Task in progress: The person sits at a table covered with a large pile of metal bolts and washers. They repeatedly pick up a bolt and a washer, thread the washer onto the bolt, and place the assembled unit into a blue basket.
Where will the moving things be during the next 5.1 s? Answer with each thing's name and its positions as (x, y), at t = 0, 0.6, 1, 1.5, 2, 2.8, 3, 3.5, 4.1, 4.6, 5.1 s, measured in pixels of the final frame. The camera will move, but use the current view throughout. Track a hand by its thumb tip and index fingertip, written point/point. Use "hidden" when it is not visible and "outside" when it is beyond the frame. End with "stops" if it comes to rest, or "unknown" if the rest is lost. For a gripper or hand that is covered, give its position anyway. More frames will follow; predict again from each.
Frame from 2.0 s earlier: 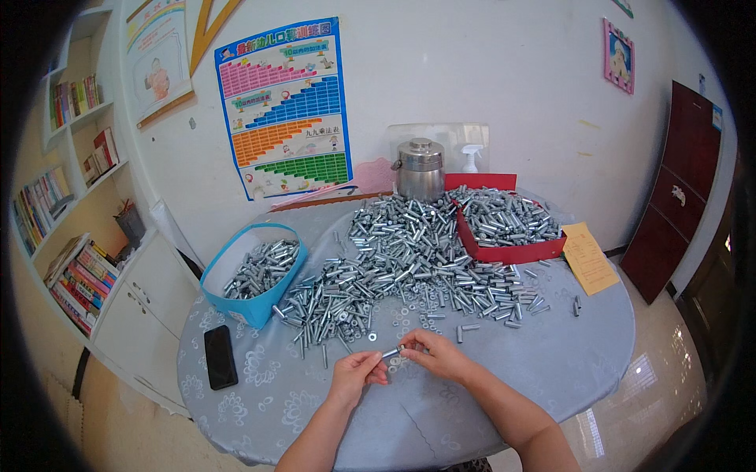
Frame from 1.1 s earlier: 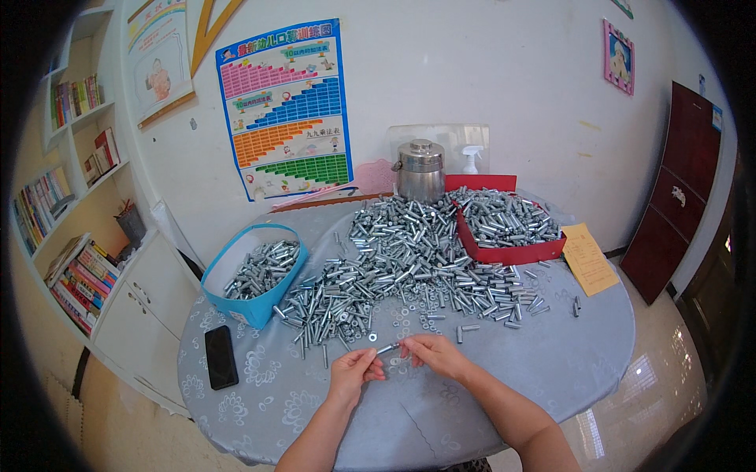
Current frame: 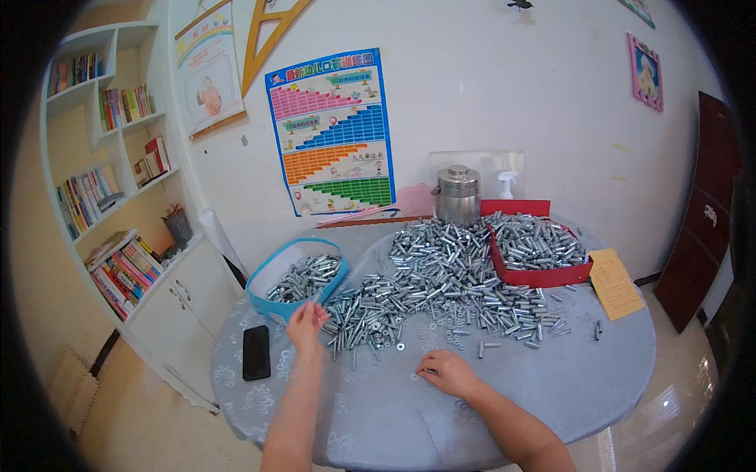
silver expansion bolt: hidden hidden hidden hidden hidden hidden (427, 372) (415, 373) (416, 366) (423, 355) (408, 367)
silver metal sleeve: hidden hidden hidden hidden hidden hidden (374, 371) (374, 371) (377, 362) (401, 356) hidden
left hand: (310, 305)/(311, 302) (391, 343)/(385, 340) (389, 343)/(384, 341) (321, 295)/(315, 286) (384, 320)/(371, 295) (363, 355)/(369, 335) (362, 365)/(360, 335) (358, 380)/(352, 342) (379, 371)/(376, 365) (397, 366)/(394, 362) (411, 377)/(406, 366)
right hand: (423, 374)/(422, 371) (425, 375)/(424, 371) (424, 374)/(424, 371) (423, 374)/(422, 371) (423, 374)/(422, 371) (423, 375)/(422, 372) (424, 374)/(422, 371) (424, 373)/(418, 367) (422, 368)/(418, 362) (431, 354)/(434, 343) (419, 367)/(415, 359)

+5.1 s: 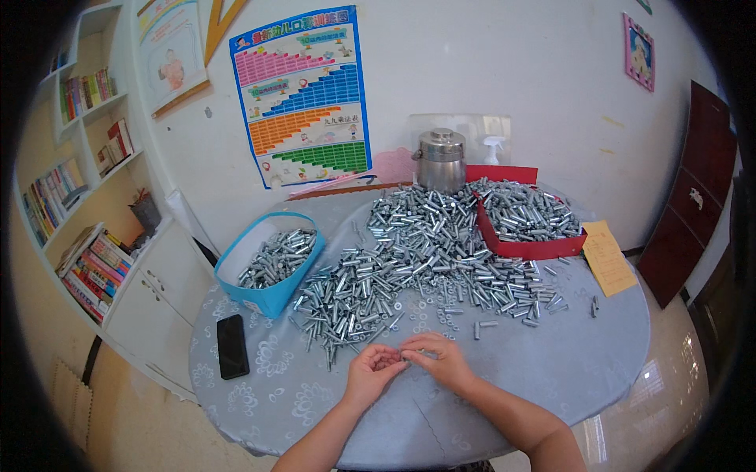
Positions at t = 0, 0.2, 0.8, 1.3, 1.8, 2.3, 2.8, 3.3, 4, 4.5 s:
silver expansion bolt: (399, 354) (389, 348) (382, 351) (391, 353) (395, 350) (369, 334) (364, 339) (378, 336) (390, 345) (382, 340)
left hand: (403, 364)/(396, 352) (394, 357)/(387, 340) (383, 352)/(377, 336) (376, 350)/(377, 344) (380, 353)/(384, 351) (357, 341)/(359, 339) (351, 338)/(354, 337) (364, 342)/(368, 340) (374, 349)/(380, 349) (368, 346)/(375, 346)
right hand: (411, 353)/(406, 345) (414, 350)/(411, 342) (419, 359)/(420, 353) (409, 358)/(407, 354) (412, 353)/(407, 342) (417, 336)/(414, 327) (384, 324)/(392, 321) (400, 326)/(403, 323) (406, 337)/(403, 334) (413, 331)/(414, 324)

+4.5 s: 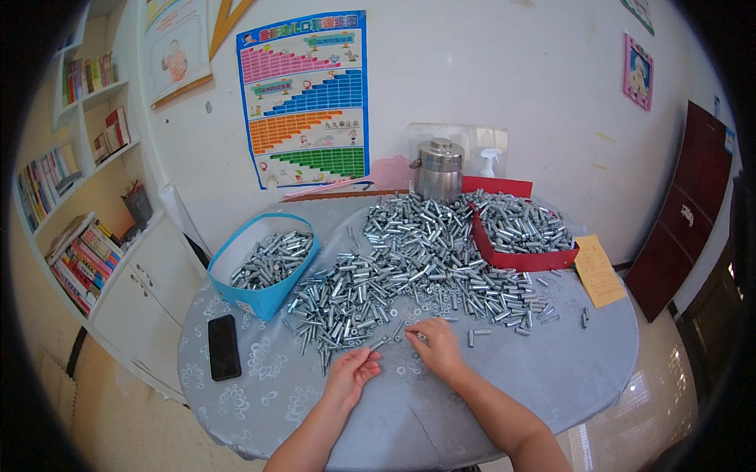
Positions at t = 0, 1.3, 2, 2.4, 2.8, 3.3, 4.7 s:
silver expansion bolt: (377, 346) (392, 354) (381, 346) (379, 347) (337, 336) hidden hidden
silver metal sleeve: hidden hidden hidden hidden hidden (444, 318) (422, 321)
left hand: (363, 351)/(370, 352) (376, 356)/(378, 356) (364, 350)/(366, 350) (364, 350)/(366, 350) (327, 332)/(328, 331) (289, 282)/(285, 271) (365, 338)/(365, 330)
right hand: (408, 337)/(409, 330) (404, 349)/(404, 353) (406, 341)/(394, 341) (402, 344)/(391, 348) (453, 319)/(452, 313) (450, 323)/(450, 317) (419, 331)/(421, 315)

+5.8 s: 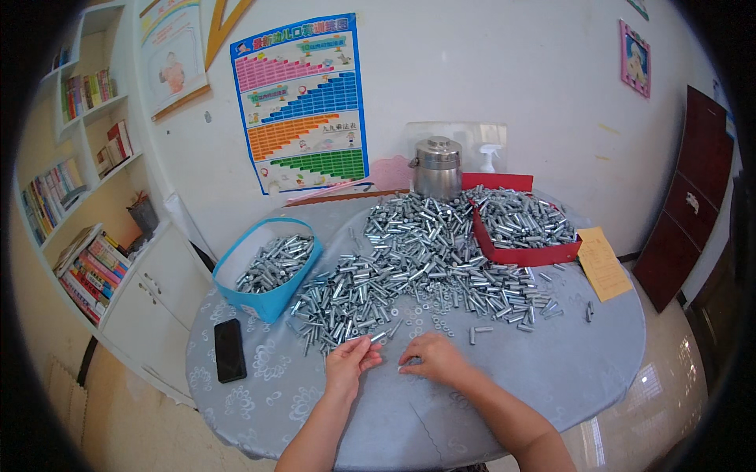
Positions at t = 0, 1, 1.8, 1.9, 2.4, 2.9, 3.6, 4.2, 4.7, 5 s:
silver expansion bolt: (378, 337) (391, 346) (393, 346) (393, 346) (395, 348) (397, 351) (396, 348) (397, 351) (401, 350) (393, 346)
left hand: (365, 342)/(370, 337) (377, 349)/(384, 348) unknown
right hand: (406, 370)/(407, 363) (410, 340)/(411, 333) (451, 332)/(450, 326) (450, 335)/(449, 330) (422, 341)/(421, 339) (412, 348)/(409, 341) (429, 344)/(436, 336) (413, 349)/(412, 343) (412, 342)/(414, 351) (416, 336)/(412, 350)

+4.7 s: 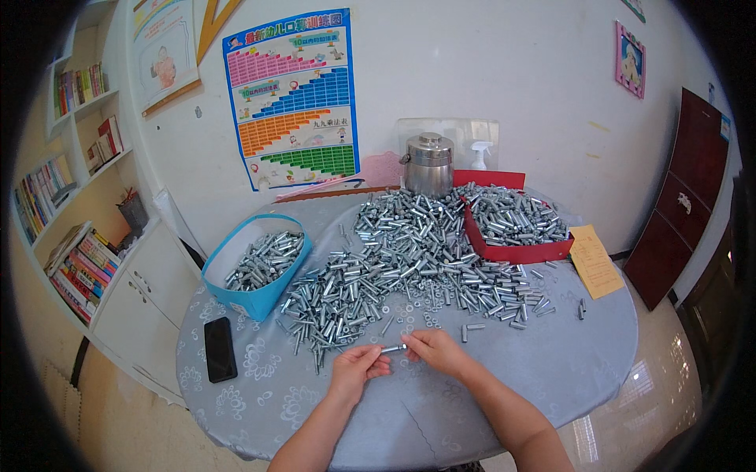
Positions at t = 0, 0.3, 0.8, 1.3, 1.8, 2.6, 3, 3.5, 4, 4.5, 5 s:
silver expansion bolt: (392, 348) (384, 344) (383, 342) (379, 341) (348, 330) hidden hidden hidden hidden hidden hidden
silver expansion bolt: hidden hidden hidden hidden hidden hidden hidden (389, 341) (388, 348) (374, 348) (381, 354)
silver metal sleeve: hidden hidden hidden hidden hidden hidden (432, 322) (408, 327) (393, 347) hidden hidden
flat metal washer: hidden hidden hidden hidden hidden hidden hidden hidden hidden (403, 363) (393, 350)
left hand: (374, 349)/(380, 348) (368, 346)/(374, 345) (366, 345)/(373, 344) (364, 344)/(371, 343) (340, 334)/(342, 331) (341, 334)/(339, 329) (351, 335)/(345, 332) (381, 342)/(382, 345) (381, 342)/(385, 347) (367, 339)/(372, 346) (375, 344)/(381, 352)
right hand: (404, 340)/(406, 350) (407, 334)/(404, 348) (405, 337)/(397, 343) (406, 335)/(396, 340) (458, 328)/(468, 324) (450, 330)/(454, 325) (433, 323)/(435, 315) (416, 327)/(414, 316) (394, 351)/(390, 342) (406, 365)/(408, 356) (399, 348)/(398, 344)

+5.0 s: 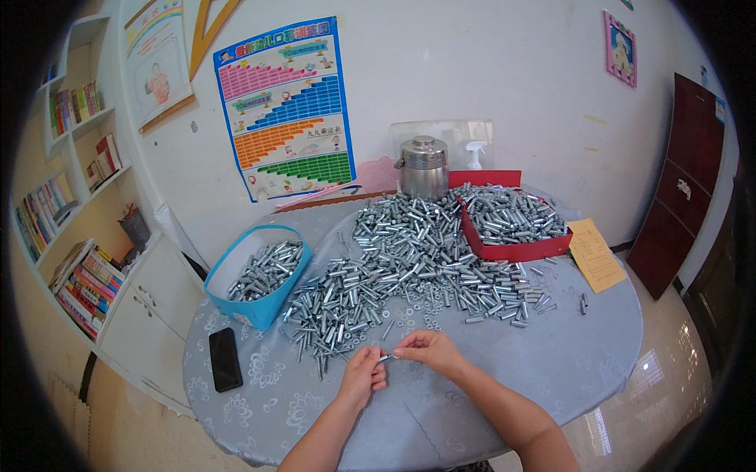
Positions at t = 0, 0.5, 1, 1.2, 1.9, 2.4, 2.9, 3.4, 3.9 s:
right hand: (400, 351)/(399, 348) (392, 355)/(389, 351) (428, 319)/(431, 309) (426, 325)/(427, 315) (427, 335)/(425, 331) (410, 339)/(411, 334) (403, 344)/(403, 339) (402, 346)/(401, 341) (436, 323)/(436, 315)

